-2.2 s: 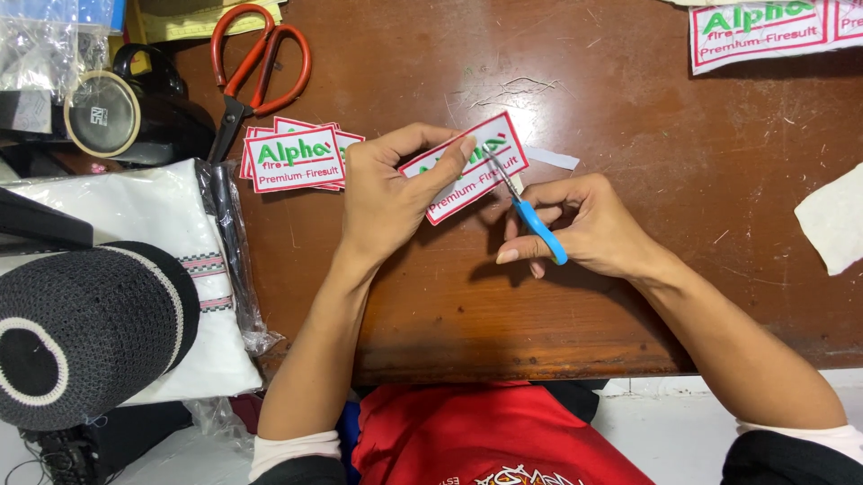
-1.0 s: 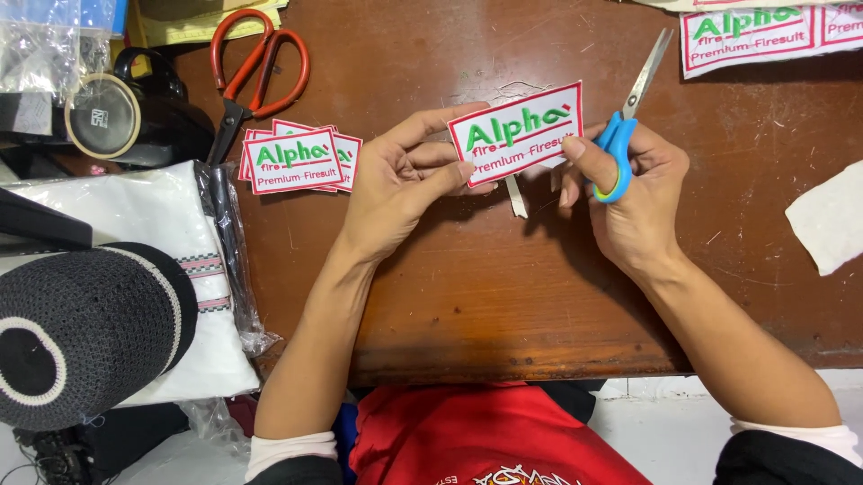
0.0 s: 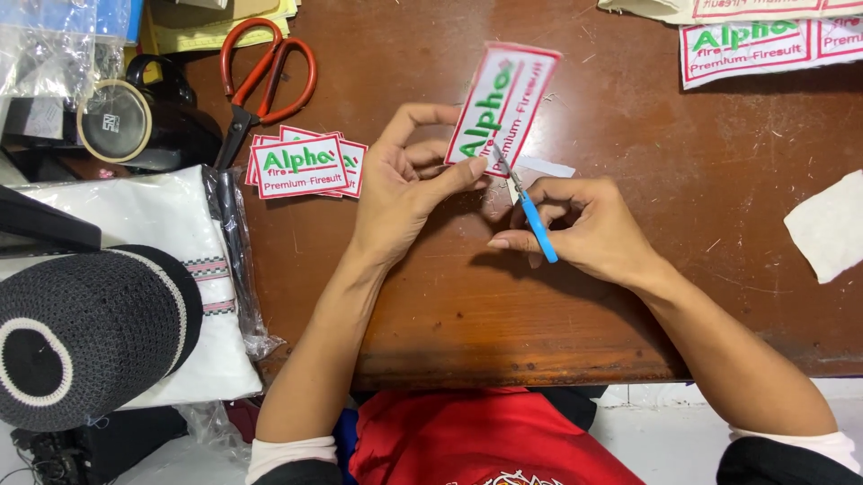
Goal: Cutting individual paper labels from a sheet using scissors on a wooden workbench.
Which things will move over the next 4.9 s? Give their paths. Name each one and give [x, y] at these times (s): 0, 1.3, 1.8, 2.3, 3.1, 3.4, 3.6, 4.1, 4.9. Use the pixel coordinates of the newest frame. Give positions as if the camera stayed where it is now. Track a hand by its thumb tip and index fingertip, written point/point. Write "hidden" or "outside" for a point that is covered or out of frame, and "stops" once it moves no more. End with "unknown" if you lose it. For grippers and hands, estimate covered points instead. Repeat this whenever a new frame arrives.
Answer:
embroidered Alpha label patch: [502, 109] [446, 114] [454, 129] [448, 122] [449, 123] [443, 121] [436, 114] [443, 116] [494, 137]
small blue-handled scissors: [527, 206] [524, 213] [527, 211] [521, 208] [529, 194] [525, 203] [521, 206] [526, 208] [592, 153]
left hand: [488, 161]/[464, 113] [478, 158]/[471, 138] [467, 167]/[466, 152] [469, 160]/[473, 160] [467, 164]/[465, 161] [462, 163]/[458, 158] [464, 150]/[457, 142] [467, 156]/[466, 139] [518, 181]/[470, 106]
right hand: [491, 250]/[505, 233] [503, 269]/[512, 250] [509, 262]/[518, 254] [491, 246]/[511, 227] [544, 201]/[544, 190] [549, 197]/[542, 191] [534, 213]/[536, 197] [507, 256]/[514, 244] [536, 171]/[542, 165]

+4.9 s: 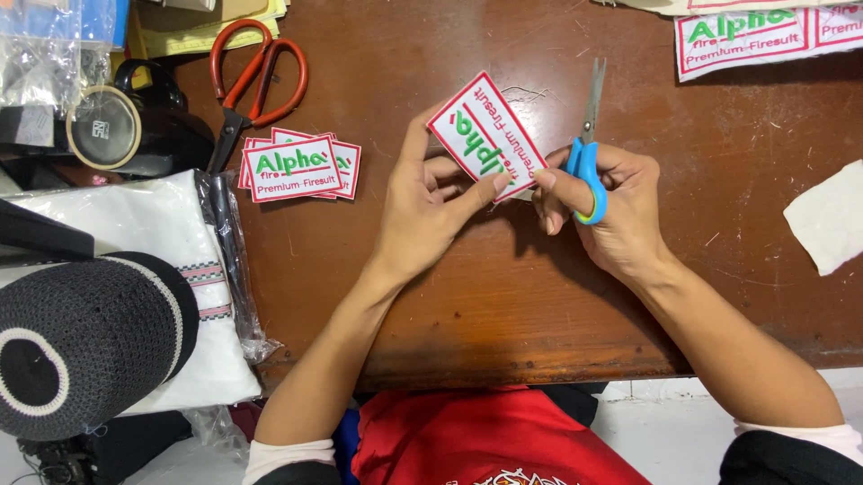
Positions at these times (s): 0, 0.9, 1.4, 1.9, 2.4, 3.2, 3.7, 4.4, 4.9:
embroidered Alpha label patch: [487, 137] [504, 143] [487, 177] [463, 170] [441, 165] [438, 165] [439, 166] [483, 191] [510, 157]
small blue-handled scissors: [587, 151] [583, 158] [564, 176] [553, 190] [525, 213] [524, 212] [523, 210] [564, 164] [601, 141]
left hand: [512, 181]/[462, 106] [519, 184]/[517, 186] [514, 205]/[513, 199] [485, 179]/[484, 165] [472, 163]/[468, 150] [469, 163]/[465, 151] [469, 162]/[465, 153] [504, 191]/[504, 185] [504, 193]/[458, 131]
right hand: [530, 170]/[536, 164] [536, 177]/[540, 187] [524, 197]/[532, 199] [525, 243]/[528, 236] [507, 267]/[526, 261] [506, 266]/[522, 258] [504, 261]/[522, 254] [522, 190]/[530, 195] [551, 158]/[563, 165]

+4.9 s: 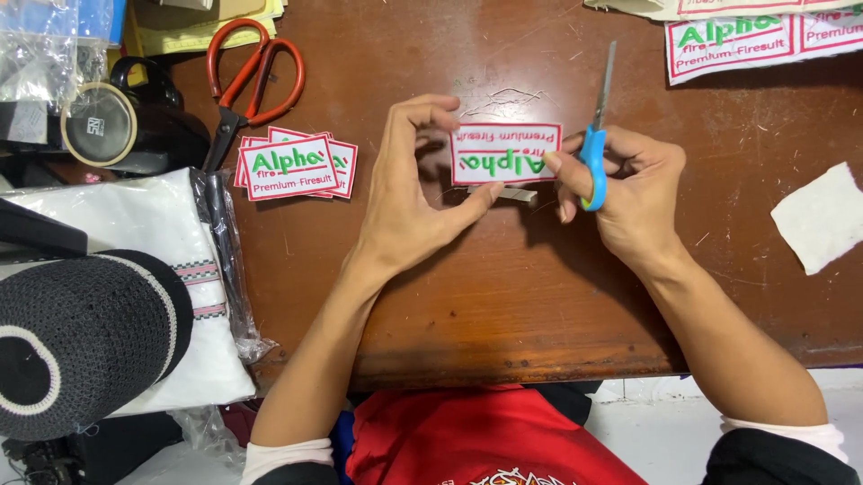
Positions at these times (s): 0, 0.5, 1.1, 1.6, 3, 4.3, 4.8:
embroidered Alpha label patch: [506, 154] [501, 173] [480, 138] [489, 130] [493, 128] [501, 105] [504, 111]
small blue-handled scissors: [595, 139] [575, 148] [569, 165] [516, 211] [519, 207] [513, 204] [514, 213]
left hand: [499, 189]/[454, 128] [490, 177]/[478, 128] [469, 145]/[459, 124] [470, 152]/[465, 127] [469, 157]/[472, 134] [486, 150]/[488, 131] [488, 157]/[486, 136]
right hand: [546, 156]/[557, 162] [528, 170]/[537, 163] [521, 198]/[533, 188] [496, 262]/[508, 249] [500, 254]/[509, 248] [494, 255]/[494, 241] [489, 265]/[498, 248]

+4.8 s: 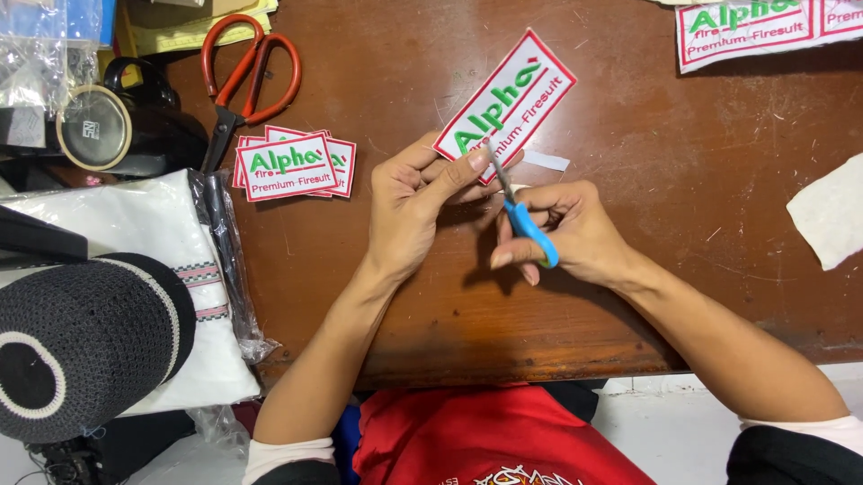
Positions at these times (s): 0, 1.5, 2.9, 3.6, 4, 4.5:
embroidered Alpha label patch: [504, 106] [490, 114] [498, 130] [487, 127] stops
small blue-handled scissors: [516, 212] [521, 180] [524, 177] [520, 180] [520, 183] [527, 180]
left hand: [488, 155]/[487, 133] [467, 163]/[472, 139] [472, 153]/[473, 139] [472, 157]/[458, 123] stops
right hand: [492, 265]/[501, 248] [532, 192]/[540, 183] [540, 181]/[546, 175] [534, 187]/[539, 181] stops

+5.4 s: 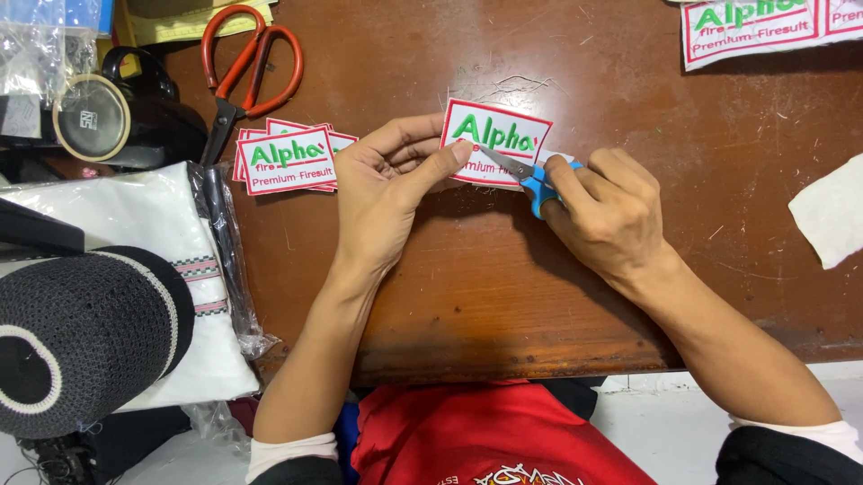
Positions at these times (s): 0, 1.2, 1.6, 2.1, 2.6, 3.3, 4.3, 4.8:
embroidered Alpha label patch: [495, 143] [526, 142] [519, 153] [462, 111] [473, 118] [473, 123] [475, 111] [475, 118]
small blue-handled scissors: [531, 175] [615, 121] [606, 126] [528, 201] [528, 196] [527, 198] [523, 228] [540, 178]
left hand: [474, 145]/[460, 119] [503, 209]/[490, 204] [521, 175]/[508, 161] [471, 131]/[465, 131] [480, 134]/[474, 126] [466, 140]/[462, 128] [479, 136]/[477, 127] [487, 141]/[480, 136]
right hand: [567, 175]/[552, 169] [564, 142]/[580, 138] [553, 149]/[570, 144] [508, 254]/[523, 245] [509, 246]/[517, 240] [510, 247]/[513, 241] [506, 293]/[512, 267] [498, 201]/[531, 180]

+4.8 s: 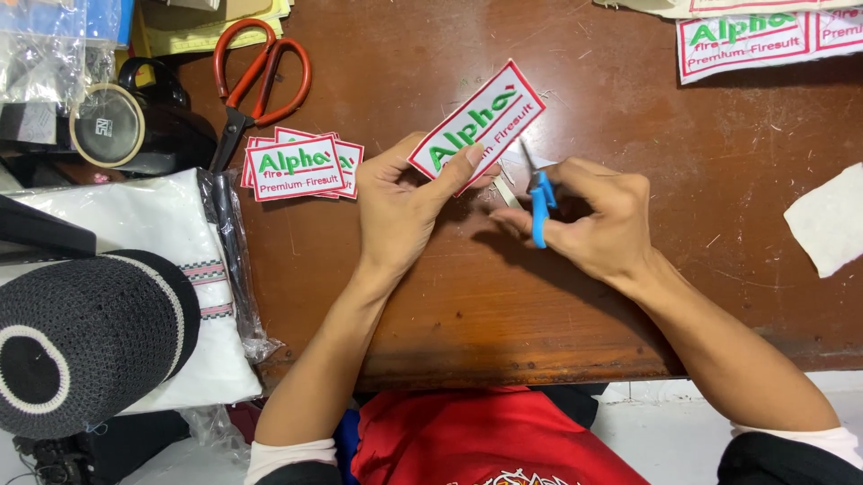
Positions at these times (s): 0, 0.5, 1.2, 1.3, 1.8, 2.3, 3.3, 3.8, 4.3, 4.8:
embroidered Alpha label patch: [477, 128] [505, 154] [500, 158] [495, 159] [492, 156] [507, 163] [488, 159] [474, 146] stops
small blue-handled scissors: [539, 186] [575, 163] [543, 192] [544, 191] [564, 185] [575, 180] [560, 189] [524, 213] [524, 210] [563, 191]
left hand: [488, 150]/[481, 145] [517, 170]/[456, 109] [500, 173]/[512, 170] [497, 177]/[507, 171] [482, 160]/[483, 149] [505, 175]/[501, 152] [486, 165]/[483, 152] [474, 155]/[471, 152] [472, 156]/[470, 155] [466, 152]/[465, 143]
right hand: [499, 208]/[531, 188] [531, 186]/[539, 179] [526, 208]/[537, 186] [525, 207]/[539, 185] [516, 208]/[532, 199] [545, 182]/[557, 173] [521, 204]/[544, 189] [503, 264]/[515, 255] [503, 261]/[516, 252] [515, 210]/[534, 179]

